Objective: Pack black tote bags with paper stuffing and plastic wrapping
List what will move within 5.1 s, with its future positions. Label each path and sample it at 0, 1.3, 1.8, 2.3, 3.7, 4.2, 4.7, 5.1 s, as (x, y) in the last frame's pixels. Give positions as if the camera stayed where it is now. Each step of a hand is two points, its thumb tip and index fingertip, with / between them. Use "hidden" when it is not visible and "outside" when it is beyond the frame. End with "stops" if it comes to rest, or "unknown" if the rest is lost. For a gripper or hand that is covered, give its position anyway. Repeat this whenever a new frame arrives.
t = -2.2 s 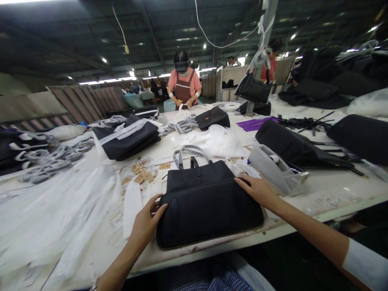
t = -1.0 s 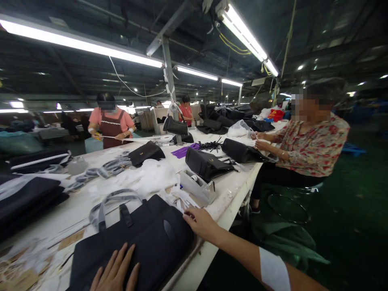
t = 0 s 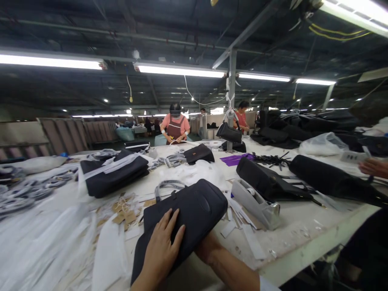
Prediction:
black tote bag with wrapped handles: (181, 226) (194, 243) (194, 244) (190, 246) (154, 233) (169, 221) (174, 224) (171, 220)
long translucent plastic strip: hidden hidden (96, 259) (79, 270) hidden outside outside (95, 274)
left hand: (180, 226)/(177, 209) (129, 243)/(128, 238) (100, 253)/(104, 251) (113, 258)/(104, 257) unknown
right hand: (195, 217)/(179, 215) (177, 251)/(172, 231) (177, 252)/(170, 232) (179, 253)/(170, 232) (142, 235)/(141, 233) (152, 228)/(153, 240) (164, 236)/(161, 247) (167, 226)/(163, 241)

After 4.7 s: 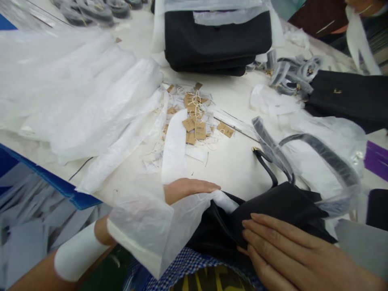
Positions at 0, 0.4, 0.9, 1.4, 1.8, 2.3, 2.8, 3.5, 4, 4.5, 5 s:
black tote bag with wrapped handles: (267, 230) (270, 229) (275, 236) (270, 227) (269, 223) (269, 235) (283, 257) (310, 288) (286, 269) (271, 259) (290, 273)
long translucent plastic strip: (161, 222) (163, 223) (161, 209) (160, 197) (159, 190) (166, 189) (166, 189) (149, 199) (249, 212) (252, 222) (253, 222)
left hand: (210, 203)/(218, 189) (217, 214)/(227, 202) unknown
right hand: (265, 274)/(243, 258) (281, 271)/(252, 262) (261, 236)/(250, 233) (259, 246)/(240, 219) (221, 188)/(222, 182) (223, 195)/(214, 180) (219, 224)/(213, 198) (222, 232)/(218, 209) (266, 214)/(253, 204) outside/(320, 279) outside/(351, 272)

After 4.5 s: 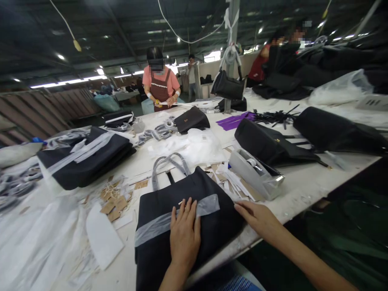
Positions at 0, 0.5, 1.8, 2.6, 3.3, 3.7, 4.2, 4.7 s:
black tote bag with wrapped handles: (185, 230) (183, 226) (180, 231) (180, 231) (181, 216) stops
short translucent plastic strip: hidden (234, 180) (231, 173) (235, 163) (252, 166) (241, 160) (238, 160) (243, 166)
right hand: (237, 204)/(233, 206) (226, 189)/(220, 188) (226, 195)/(225, 192) (228, 192)/(226, 187) (244, 164)/(240, 161) (235, 174)/(229, 166) (235, 167)/(232, 163) (248, 154)/(250, 160)

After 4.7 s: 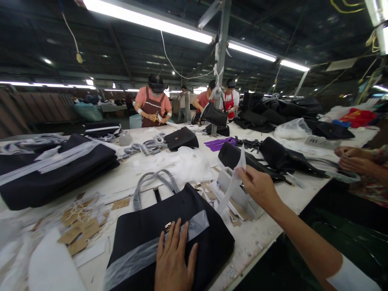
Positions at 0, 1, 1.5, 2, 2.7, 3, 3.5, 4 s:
black tote bag with wrapped handles: (171, 241) (172, 252) (174, 251) (183, 242) (183, 248) (181, 249) (172, 248) (176, 250)
long translucent plastic strip: (156, 249) (179, 233) (179, 233) (163, 245) (163, 247) (160, 248) (156, 248) (165, 246)
short translucent plastic strip: (233, 182) (159, 240) (190, 211) (199, 217) (205, 219) (205, 221) (198, 222) (182, 234)
left hand: (191, 244)/(189, 223) (141, 243)/(140, 228) (177, 234)/(178, 218) unknown
right hand: (238, 170)/(239, 176) (182, 249)/(171, 235) (155, 285)/(147, 252) outside/(136, 275) outside/(136, 283) outside (209, 223)/(199, 214) (209, 224)/(200, 213)

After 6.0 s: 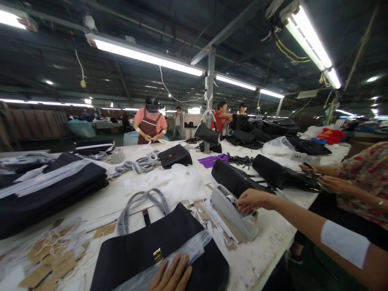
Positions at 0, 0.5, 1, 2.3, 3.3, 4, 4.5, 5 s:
black tote bag with wrapped handles: hidden (159, 265) (154, 273) hidden (156, 269) (153, 270) (153, 270) (151, 274)
long translucent plastic strip: hidden (155, 274) (146, 282) hidden (149, 277) (144, 279) (145, 279) (142, 284)
small roll of clear tape: (232, 200) (230, 192) (243, 210) (243, 211) (227, 180) (241, 206) (236, 194) (241, 211)
right hand: (232, 201)/(238, 207) (251, 181)/(255, 188) (284, 209)/(287, 216) (269, 230)/(272, 242) (235, 162)/(233, 165) (246, 179)/(245, 182) (251, 181)/(249, 184) (267, 214)/(264, 213)

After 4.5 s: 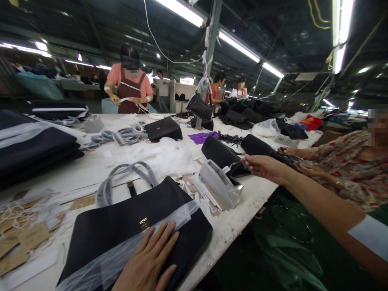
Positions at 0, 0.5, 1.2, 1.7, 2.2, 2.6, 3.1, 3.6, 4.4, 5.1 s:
small roll of clear tape: (226, 170) (229, 184) (217, 164) (229, 171) (231, 182) (230, 182) (230, 182) (230, 182) (230, 182) (231, 173)
right hand: (244, 158)/(241, 161) (254, 188)/(251, 187) (235, 146)/(232, 149) (243, 188)/(240, 186) (246, 198)/(245, 197) (246, 200)/(245, 201) (252, 200)/(249, 202) (245, 207)/(247, 212) (256, 225)/(258, 222) (230, 175)/(229, 172)

